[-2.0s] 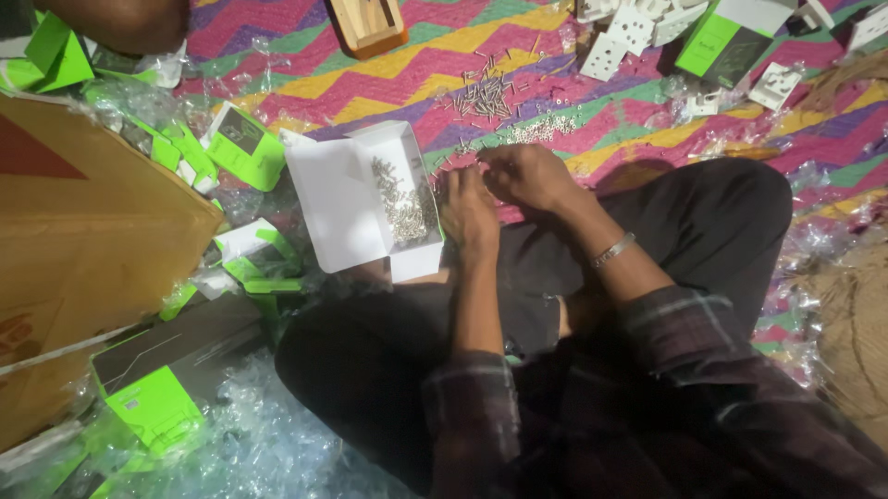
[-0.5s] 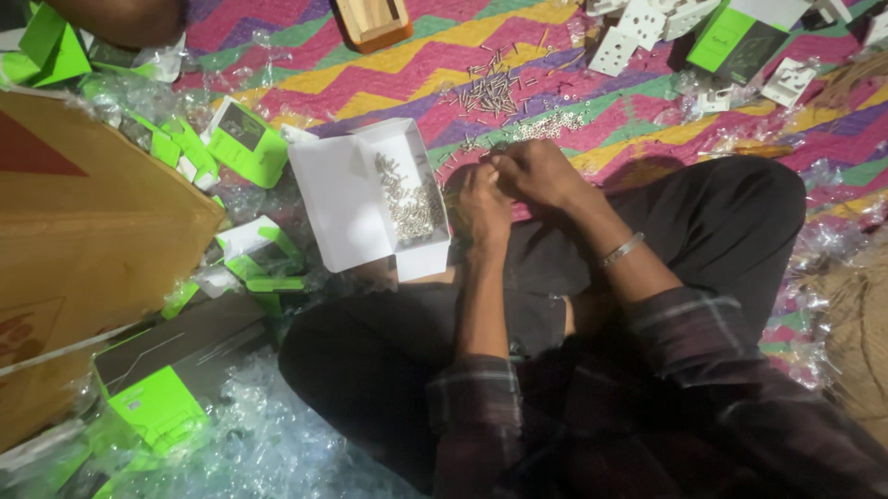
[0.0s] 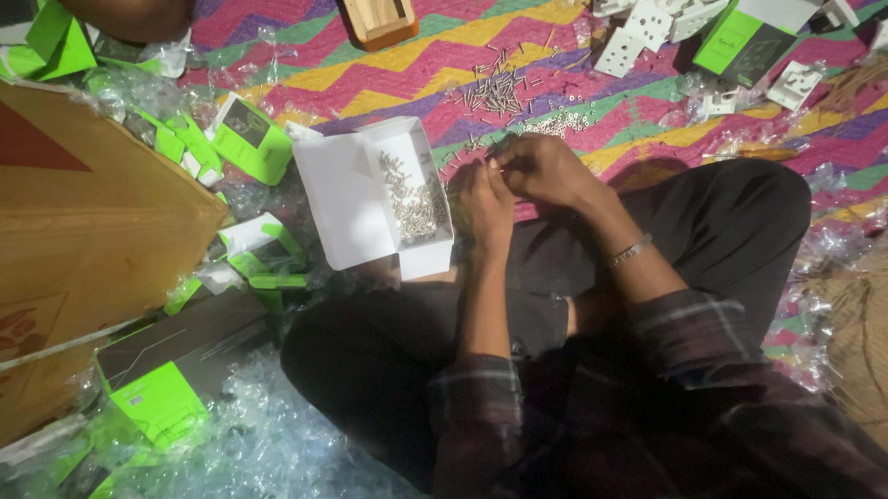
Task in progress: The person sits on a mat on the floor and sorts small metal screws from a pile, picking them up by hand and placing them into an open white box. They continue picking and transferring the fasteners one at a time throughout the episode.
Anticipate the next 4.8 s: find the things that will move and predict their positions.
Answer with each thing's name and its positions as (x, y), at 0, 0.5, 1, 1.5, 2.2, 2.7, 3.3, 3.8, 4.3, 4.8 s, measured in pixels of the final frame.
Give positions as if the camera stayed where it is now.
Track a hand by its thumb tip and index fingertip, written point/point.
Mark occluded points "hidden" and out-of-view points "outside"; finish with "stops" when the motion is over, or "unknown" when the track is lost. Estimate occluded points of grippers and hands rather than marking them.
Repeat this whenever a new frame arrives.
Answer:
left hand: (493, 163)/(491, 166) (490, 174)/(488, 153) (497, 167)/(489, 163) (510, 178)/(503, 174) (425, 214)/(420, 196) (445, 215)/(445, 202) stops
right hand: (510, 176)/(501, 163) (512, 150)/(517, 136) (507, 142)/(507, 130) (492, 117)/(497, 115) (551, 92)/(549, 82) (521, 140)/(511, 118) (536, 125)/(524, 113) (543, 136)/(541, 120) (513, 153)/(502, 135) (516, 154)/(509, 142)

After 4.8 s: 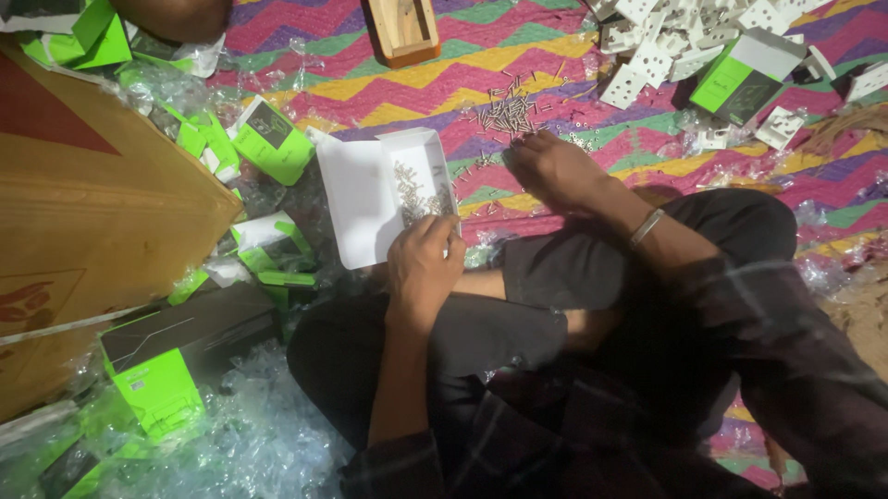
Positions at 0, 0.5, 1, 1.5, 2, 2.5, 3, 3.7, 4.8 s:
small pile of metal washers: (574, 147) (574, 147) (574, 147) (574, 147) (574, 147) (574, 147) (574, 147) (574, 147) (549, 160)
right hand: (520, 175)/(514, 163) (531, 175)/(522, 165) (531, 179)/(524, 162) (527, 180)/(520, 162) (525, 187)/(518, 175) (522, 195)/(525, 185) (537, 192)/(520, 164) (546, 205)/(520, 184) (563, 192)/(559, 132)

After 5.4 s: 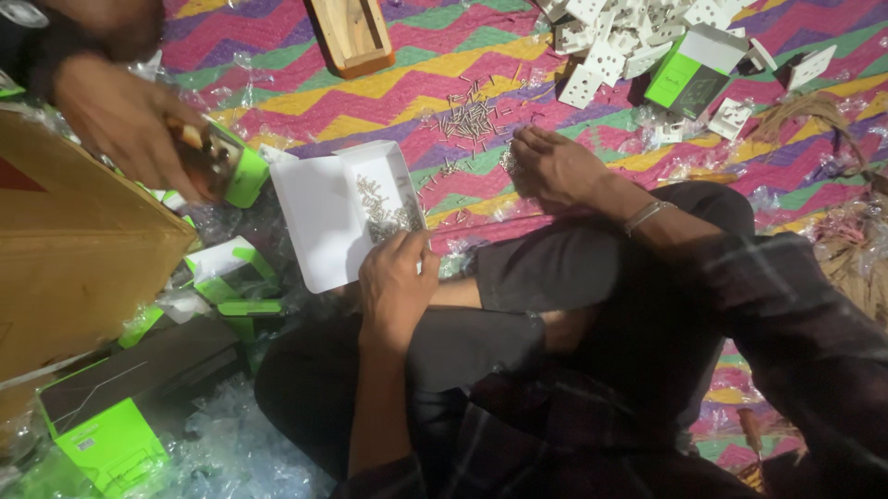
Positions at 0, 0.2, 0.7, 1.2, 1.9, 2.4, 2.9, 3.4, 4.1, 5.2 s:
right hand: (529, 189)/(517, 161) (527, 192)/(518, 165) (518, 180)/(507, 141) (515, 184)/(506, 155) (524, 81)/(532, 82) (530, 84)/(532, 72) (548, 170)/(551, 162) (533, 79)/(531, 70) (528, 91)/(530, 88) (481, 168)/(472, 158)

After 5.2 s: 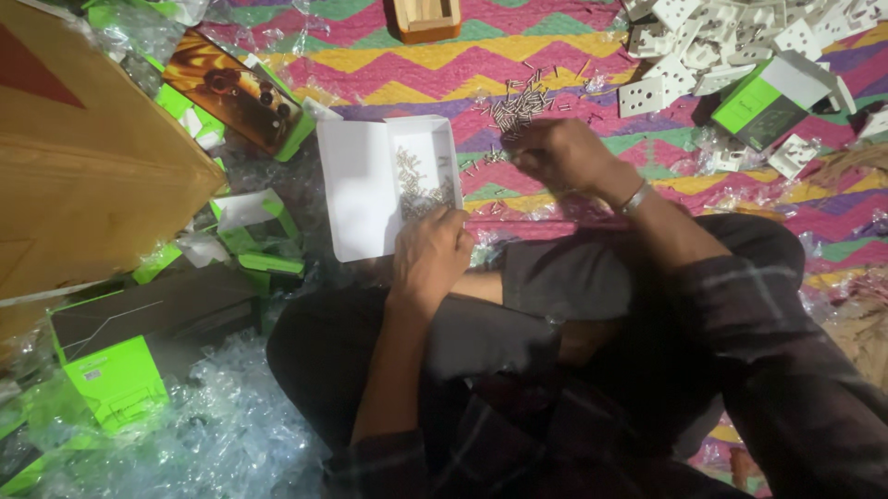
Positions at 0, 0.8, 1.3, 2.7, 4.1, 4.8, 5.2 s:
left hand: (462, 231)/(461, 223) (464, 231)/(462, 222) (465, 232)/(464, 223) (460, 237)/(459, 226) (459, 237)/(460, 223) (515, 242)/(519, 226) (527, 213)/(523, 201)
right hand: (520, 161)/(513, 148) (559, 171)/(557, 161) (501, 179)/(506, 169) (580, 88)/(583, 81) (574, 87)/(575, 76) (605, 130)/(600, 126) (542, 199)/(547, 188)

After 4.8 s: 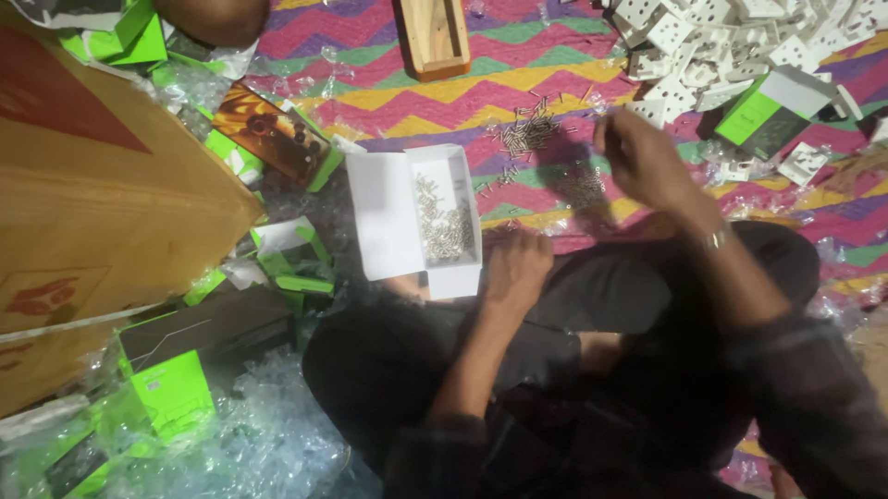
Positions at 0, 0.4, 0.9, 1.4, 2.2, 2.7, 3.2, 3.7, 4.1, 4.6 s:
left hand: (533, 259)/(536, 243) (543, 231)/(538, 220) (538, 215)/(544, 215) (538, 220)/(544, 218) (541, 217)/(548, 220) (531, 215)/(536, 207) (529, 204)/(541, 210) (530, 207)/(542, 211) (538, 209)/(548, 214) (535, 215)/(539, 215)
right hand: (614, 148)/(608, 144) (557, 217)/(561, 206) (545, 215)/(545, 214) (545, 224)/(547, 219) (539, 204)/(538, 208) (535, 201)/(532, 209) (538, 198)/(538, 204) (537, 200)/(535, 207) (546, 207)/(544, 211) (535, 207)/(537, 209)

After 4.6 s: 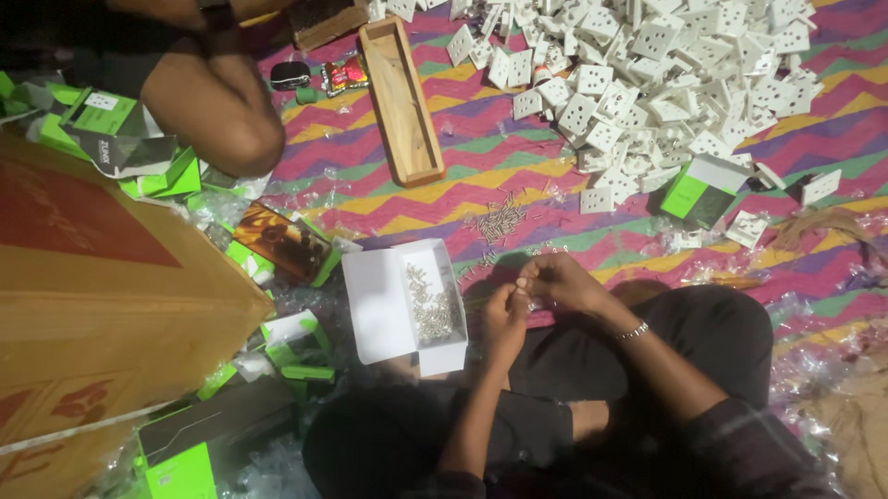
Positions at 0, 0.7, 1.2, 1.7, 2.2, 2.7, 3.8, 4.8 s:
left hand: (523, 291)/(528, 290) (509, 286)/(510, 284) (506, 285)/(507, 284) (511, 287)/(511, 286) (511, 286)/(511, 287) (513, 289)/(514, 288) (504, 286)/(509, 291) (511, 290)/(514, 289)
right hand: (522, 284)/(525, 286) (531, 264)/(540, 291) (528, 264)/(536, 292) (521, 267)/(529, 293) (519, 288)/(521, 288) (522, 273)/(531, 288) (530, 267)/(513, 279) (514, 285)/(506, 287)

